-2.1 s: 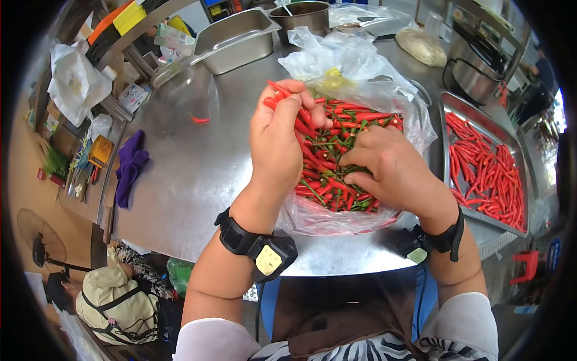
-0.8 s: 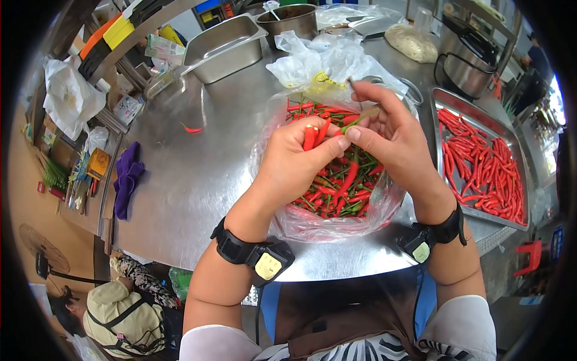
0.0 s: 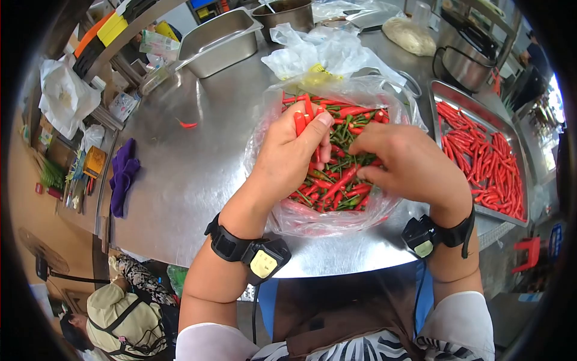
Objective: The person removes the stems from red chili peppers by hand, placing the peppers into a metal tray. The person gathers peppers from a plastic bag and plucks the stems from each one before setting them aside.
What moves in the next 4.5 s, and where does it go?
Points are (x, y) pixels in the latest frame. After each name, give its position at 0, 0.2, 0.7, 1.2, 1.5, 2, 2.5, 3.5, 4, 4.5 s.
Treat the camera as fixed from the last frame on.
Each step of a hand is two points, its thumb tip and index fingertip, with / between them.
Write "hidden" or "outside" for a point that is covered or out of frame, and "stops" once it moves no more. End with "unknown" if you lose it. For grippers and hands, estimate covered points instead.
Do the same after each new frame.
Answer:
bunch of red chili peppers: (306, 119) (316, 130) (322, 139) (275, 107) (276, 104) (320, 131) (305, 114) (300, 117) (282, 111) (301, 123)
left hand: (328, 112)/(332, 124) (342, 134)/(335, 137) (346, 143)/(343, 145) (289, 91)/(294, 88) (296, 93)/(301, 101) (345, 136)/(346, 132) (331, 119)/(332, 124) (330, 123)/(321, 120) (316, 115)/(305, 111) (333, 126)/(328, 119)
right hand: (369, 163)/(361, 148) (369, 154)/(364, 139) (366, 141)/(370, 133) (327, 166)/(339, 160) (314, 176)/(317, 170) (355, 112)/(354, 115) (382, 103)/(386, 104) (368, 107)/(380, 116) (367, 124)/(358, 107) (338, 137)/(344, 133)

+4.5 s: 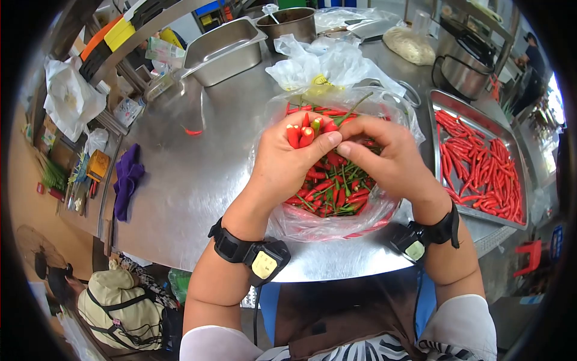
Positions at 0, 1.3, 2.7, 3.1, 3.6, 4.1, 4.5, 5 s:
bunch of red chili peppers: (305, 134) (300, 129) (282, 121) (317, 142) (322, 152) (288, 120) (292, 122) (322, 141)
left hand: (335, 137)/(331, 130) (331, 131)/(317, 122) (308, 115)/(303, 117) (347, 151)/(336, 137) (355, 168)/(349, 149) (318, 128)/(307, 116) (324, 122)/(312, 112) (345, 153)/(339, 138)
right hand: (340, 147)/(345, 143) (373, 136)/(361, 118) (349, 175)/(342, 148) (370, 122)/(367, 125) (375, 125)/(371, 136) (347, 153)/(341, 146) (353, 131)/(359, 126) (369, 124)/(373, 119)

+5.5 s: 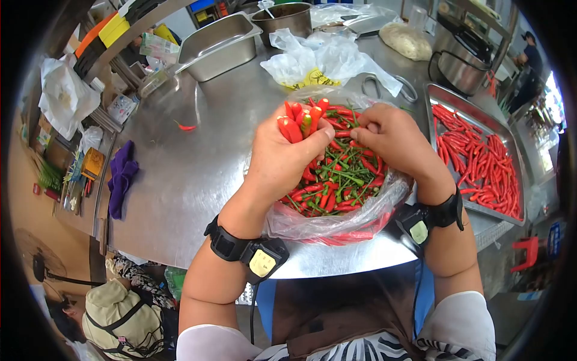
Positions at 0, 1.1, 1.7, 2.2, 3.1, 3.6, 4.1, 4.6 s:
bunch of red chili peppers: (302, 121) (295, 117) (282, 118) (270, 114) (282, 119) (307, 143) (278, 125) (443, 116)
left hand: (329, 131)/(322, 116) (325, 124)/(316, 110) (321, 118)/(316, 104) (304, 110)/(296, 94) (315, 121)/(299, 91) (351, 165)/(342, 100) (329, 133)/(326, 104) (494, 93)/(469, 90)
right hand: (355, 136)/(369, 129) (371, 141)/(372, 134) (341, 136)/(350, 134) (343, 145)/(352, 142) (341, 153)/(336, 133) (352, 125)/(347, 136) (371, 113)/(372, 113) (380, 111)/(375, 90)

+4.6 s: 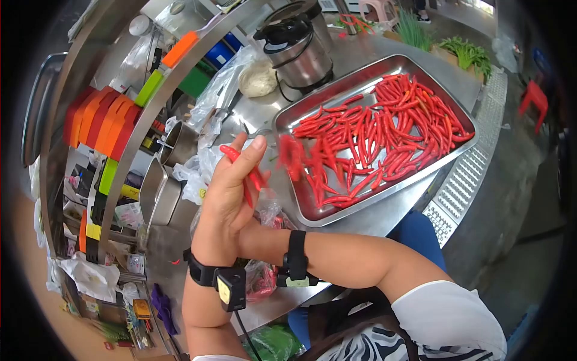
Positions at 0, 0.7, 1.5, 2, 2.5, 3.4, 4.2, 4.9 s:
clear plastic bag of chili peppers: (260, 253) (245, 256) (257, 242) (237, 237) (245, 238) stops
bunch of red chili peppers: (270, 162) (301, 157) (301, 157) (301, 157) hidden hidden hidden hidden
bunch of red chili peppers: hidden hidden hidden hidden hidden hidden (210, 262) (187, 262)
left hand: (245, 136)/(254, 134) (181, 239)/(191, 223) (198, 248)/(191, 247) (159, 256)/(167, 252) (172, 253)/(161, 249) (170, 266)/(155, 263) (187, 257)/(189, 256) (195, 263)/(184, 250)
right hand: (206, 227)/(197, 217) (215, 232)/(212, 225) (240, 204)/(237, 191) (228, 194)/(218, 188) (200, 213)/(184, 196) (227, 271)/(221, 266) (213, 270)/(214, 259) (192, 267)/(186, 262)

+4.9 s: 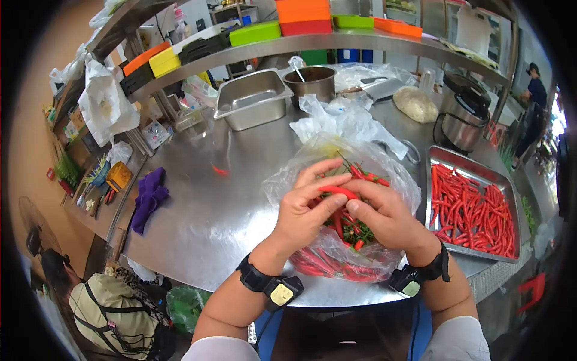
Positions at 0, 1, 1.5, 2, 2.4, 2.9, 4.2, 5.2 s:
bunch of red chili peppers: (338, 191) (285, 172) (337, 208) (341, 205) (311, 183) (317, 199) (334, 203) (302, 188)
left hand: (341, 199)/(348, 177) (296, 179)/(300, 171) (352, 213)/(340, 211) (350, 216)/(342, 219) (319, 180)/(327, 170) (339, 198)/(345, 188) (340, 204)/(346, 191) (316, 175)/(319, 189)
right hand: (352, 202)/(337, 191) (334, 215)/(338, 205) (353, 201)/(357, 195) (364, 192)/(365, 186) (371, 226)/(366, 217) (365, 191)/(367, 183) (356, 206)/(364, 200) (362, 190)/(368, 185)

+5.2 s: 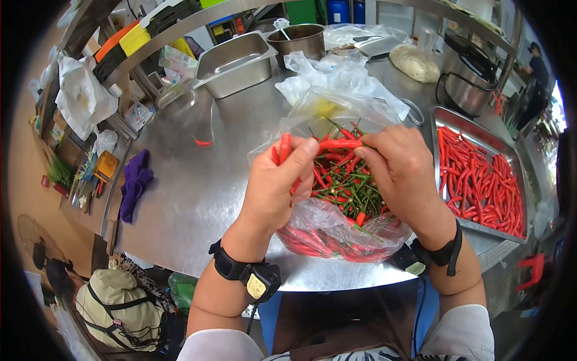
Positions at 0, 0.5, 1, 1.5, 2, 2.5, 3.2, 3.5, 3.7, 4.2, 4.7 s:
bunch of red chili peppers: (285, 155) (295, 160) (289, 160) (294, 162) (303, 173) (294, 157) (304, 167) (294, 162) (292, 157) (300, 168) (323, 183)
left hand: (301, 137)/(306, 155) (324, 152)/(323, 157) (295, 142)/(296, 151) (312, 148)/(317, 144) (329, 156)/(329, 166) (298, 139)/(310, 141) (328, 154)/(328, 159) (307, 140)/(314, 149) (296, 136)/(309, 146) (322, 153)/(325, 154) (354, 184)/(347, 182)
right hand: (361, 154)/(369, 148) (344, 192)/(354, 188) (376, 156)/(363, 141) (356, 162)/(363, 156) (346, 208)/(362, 204) (373, 165)/(375, 157) (345, 184)/(366, 184) (361, 161)/(382, 172) (364, 157)/(358, 139) (365, 158)/(364, 147) (361, 168)/(361, 162)

